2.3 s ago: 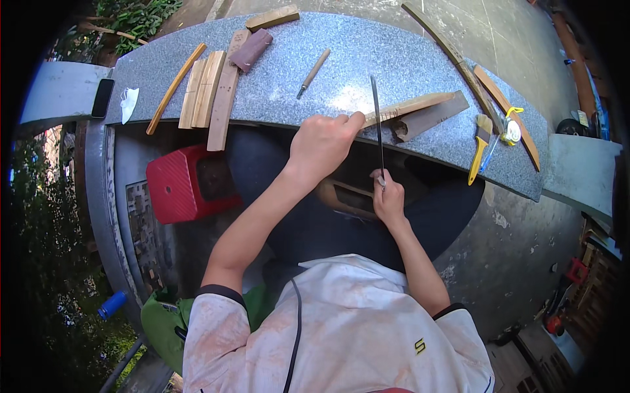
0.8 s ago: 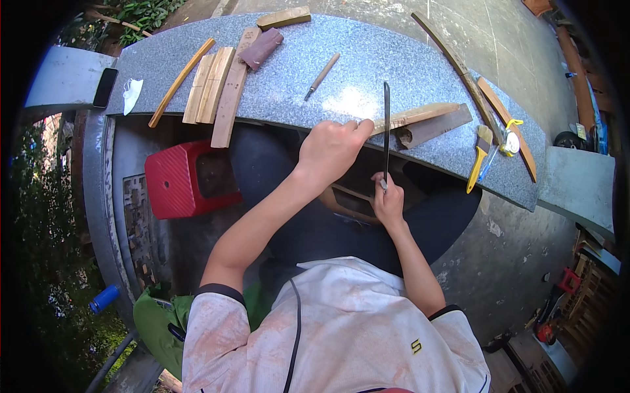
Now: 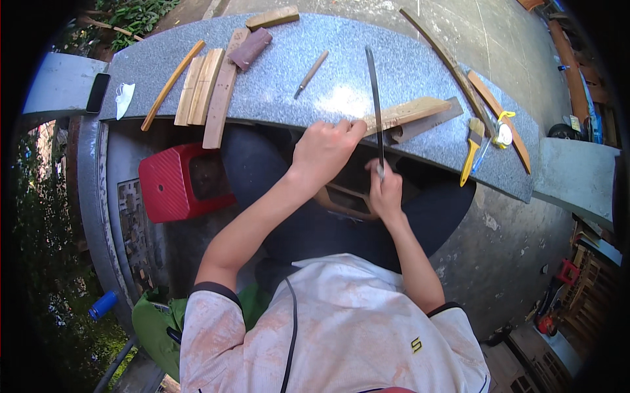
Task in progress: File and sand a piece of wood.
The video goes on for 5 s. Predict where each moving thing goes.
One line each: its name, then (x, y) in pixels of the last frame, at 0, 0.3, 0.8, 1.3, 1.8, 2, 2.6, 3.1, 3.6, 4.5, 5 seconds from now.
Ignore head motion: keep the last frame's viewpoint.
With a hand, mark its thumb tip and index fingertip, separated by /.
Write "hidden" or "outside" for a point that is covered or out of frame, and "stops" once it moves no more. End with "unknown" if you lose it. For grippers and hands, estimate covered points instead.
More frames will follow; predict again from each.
long thin metal file blade with wrapped handle: (378, 110) (379, 125) (377, 98) (373, 113) (373, 119) (369, 104) (374, 111) (373, 103) (370, 100) (367, 101) (370, 113)

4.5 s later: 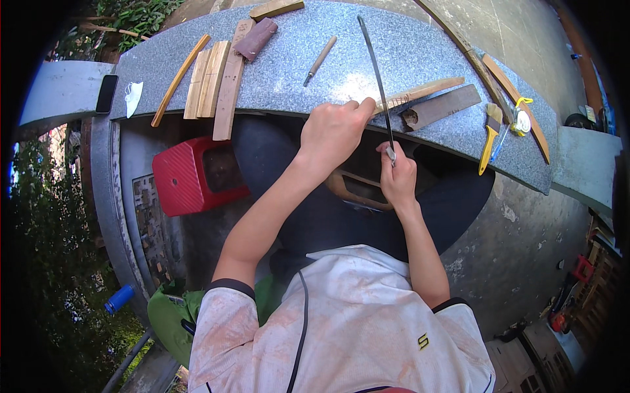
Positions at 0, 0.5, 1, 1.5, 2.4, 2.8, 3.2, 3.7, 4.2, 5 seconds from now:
long thin metal file blade with wrapped handle: (380, 86) (384, 99) (386, 110) (385, 106) (383, 90) (387, 85) (394, 97) (392, 89) (388, 86) (388, 85)

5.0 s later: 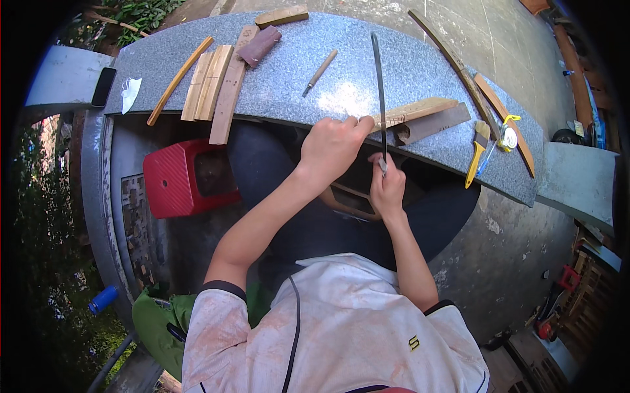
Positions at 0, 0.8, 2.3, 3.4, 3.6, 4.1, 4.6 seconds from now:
long thin metal file blade with wrapped handle: (382, 100) (382, 128) (384, 118) (385, 106) (388, 128) (380, 109) (390, 111)
right hand: (376, 165)/(372, 163) (373, 171)/(369, 170) (371, 165)/(367, 164) (371, 165)/(367, 166) (371, 171)/(367, 172) (376, 175)/(371, 176) (379, 170)/(376, 173)

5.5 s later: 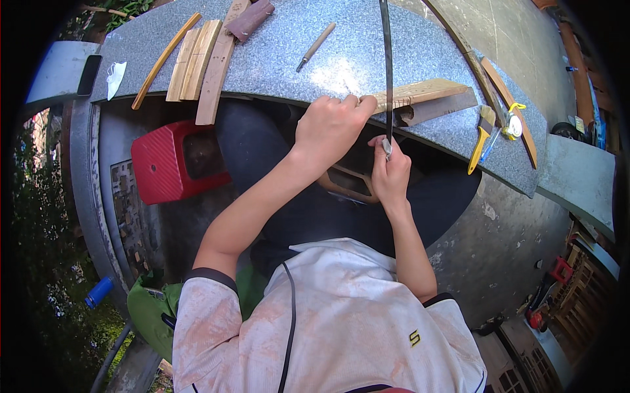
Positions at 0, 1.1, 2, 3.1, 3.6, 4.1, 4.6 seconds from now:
wide light wooden plank: (393, 98) (392, 97) (391, 92) (394, 98) (392, 101) (395, 100) (387, 85)
long thin metal file blade with wrapped handle: (389, 74) (386, 90) (384, 116) (388, 112) (387, 73) (386, 106) (381, 85)
left hand: (355, 114)/(361, 107) (356, 113)/(359, 108) (369, 105)/(358, 100) (357, 114)/(360, 109) (356, 118)/(358, 113) (354, 115)/(360, 109) (355, 109)/(357, 102)
right hand: (378, 140)/(372, 144) (376, 152)/(371, 154) (372, 169)/(367, 170) (378, 160)/(375, 160) (378, 151)/(374, 151) stops

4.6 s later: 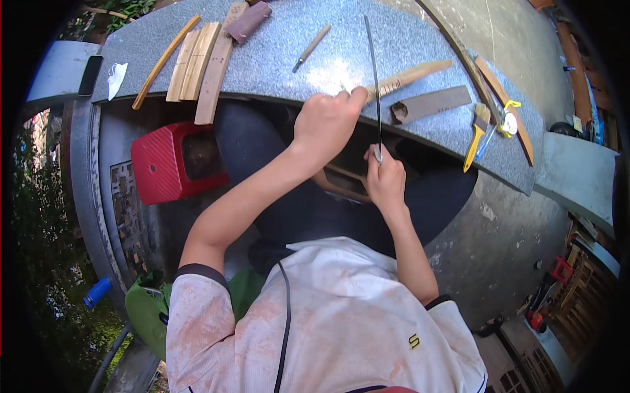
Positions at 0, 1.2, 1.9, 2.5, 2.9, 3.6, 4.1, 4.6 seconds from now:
wide light wooden plank: (383, 87) (387, 95) (390, 99) (390, 102) (391, 103) (388, 100) (382, 93) (382, 95)
long thin metal file blade with wrapped handle: (377, 88) (383, 116) (387, 123) (386, 91) (388, 103) (383, 87) (373, 89) (373, 88)
right hand: (372, 156)/(370, 156) (375, 167)/(372, 170) (375, 167)/(371, 169) (371, 157)/(367, 158) (372, 156)/(368, 159) (372, 152)/(369, 158) (371, 149)/(366, 156) (363, 145)/(361, 146)

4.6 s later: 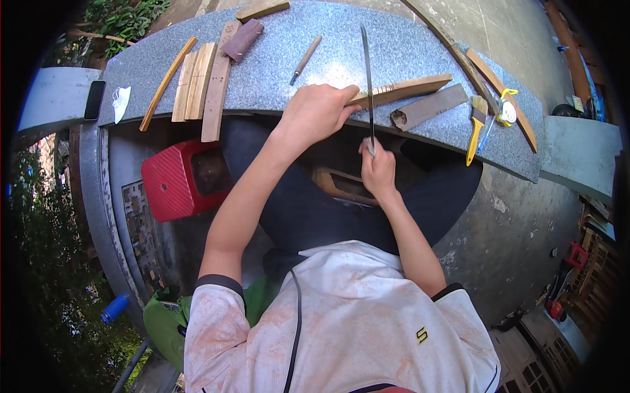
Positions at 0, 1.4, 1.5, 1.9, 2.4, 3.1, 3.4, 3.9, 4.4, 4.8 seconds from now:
wide light wooden plank: (379, 95) (380, 95) (376, 96) (369, 93) (357, 77) (342, 61) (339, 67) (340, 73) (343, 74) (347, 72)
long thin metal file blade with wrapped handle: (370, 89) (370, 110) (366, 114) (358, 124) (378, 114) (371, 127) (375, 131) (502, 111) (512, 127) (512, 127)
left hand: (360, 108)/(347, 101) (360, 108)/(348, 99) (360, 108)/(348, 100) (356, 106)/(342, 99) (346, 95)/(328, 89) (329, 93)/(330, 71) (335, 102)/(326, 77) (338, 105)/(327, 84) (341, 106)/(332, 83) (337, 101)/(325, 78)
right hand: (366, 146)/(364, 148) (365, 156)/(364, 158) (364, 159)/(363, 160) (363, 167)/(364, 168) (368, 160)/(367, 161) (368, 158)/(365, 160) (368, 161)/(368, 157) (484, 155)/(496, 150) (475, 152)/(491, 142) (460, 152)/(475, 139)

